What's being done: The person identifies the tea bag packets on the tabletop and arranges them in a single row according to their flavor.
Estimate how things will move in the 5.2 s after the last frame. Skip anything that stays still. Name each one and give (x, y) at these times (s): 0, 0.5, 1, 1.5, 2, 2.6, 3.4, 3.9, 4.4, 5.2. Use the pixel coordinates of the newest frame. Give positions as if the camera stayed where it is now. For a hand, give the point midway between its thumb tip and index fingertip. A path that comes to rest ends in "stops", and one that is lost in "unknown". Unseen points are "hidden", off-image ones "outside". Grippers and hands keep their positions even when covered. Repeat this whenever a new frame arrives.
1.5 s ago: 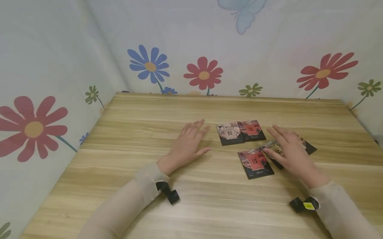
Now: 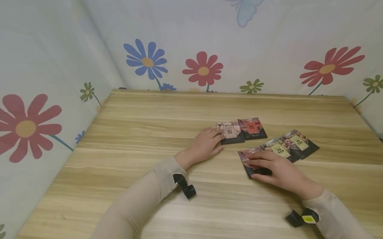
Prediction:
pink-label tea packet: (230, 132) (228, 134) (227, 135) (224, 138) (218, 143) (207, 151) (198, 154) stops
red-label tea packet: (256, 163) (256, 163) (256, 163) (256, 163) (256, 163) (256, 163) (256, 163) (256, 163) (253, 164) (242, 160)
left hand: (220, 141) (220, 142) (221, 142) (218, 145) (212, 149) (201, 158) (195, 161) stops
right hand: (245, 168) (245, 168) (245, 168) (244, 168) (245, 168) (245, 169) (244, 169) (244, 169) (241, 169) (228, 163)

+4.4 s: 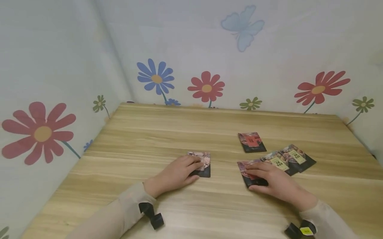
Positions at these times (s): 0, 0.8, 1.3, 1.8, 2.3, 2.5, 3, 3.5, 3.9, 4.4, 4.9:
red-label tea packet: (254, 173) (243, 169) (235, 165) (229, 165) (224, 165) stops
right hand: (242, 178) (230, 172) (222, 168) (215, 167) (210, 169) (209, 169) (208, 168) (219, 159) (239, 147) (243, 145) (243, 147)

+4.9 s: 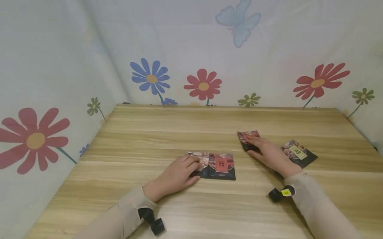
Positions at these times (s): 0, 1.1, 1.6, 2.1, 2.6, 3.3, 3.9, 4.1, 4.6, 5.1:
red-label tea packet: (251, 141) (249, 147) (249, 151) (248, 156) (248, 162) (248, 164) stops
right hand: (242, 145) (239, 151) (237, 156) (237, 162) (236, 169) (234, 169) (243, 160) (251, 156) (262, 158) (268, 162)

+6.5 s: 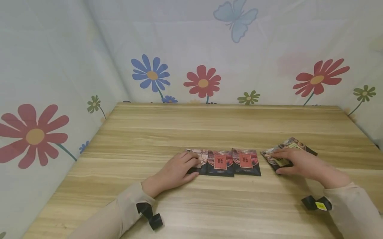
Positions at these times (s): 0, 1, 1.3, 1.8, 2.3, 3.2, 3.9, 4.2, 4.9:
right hand: (267, 163) (260, 164) (260, 164) (258, 164) (258, 163) (258, 162) (275, 153) (278, 152) (282, 150)

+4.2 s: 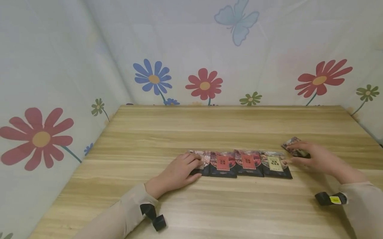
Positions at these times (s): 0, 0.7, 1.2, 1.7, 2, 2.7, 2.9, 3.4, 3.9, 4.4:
yellow-label tea packet: (301, 149) (300, 151) (301, 153) (302, 157) (303, 159) (303, 162) stops
right hand: (281, 153) (285, 150) (286, 152) (287, 154) (286, 156) (286, 159) stops

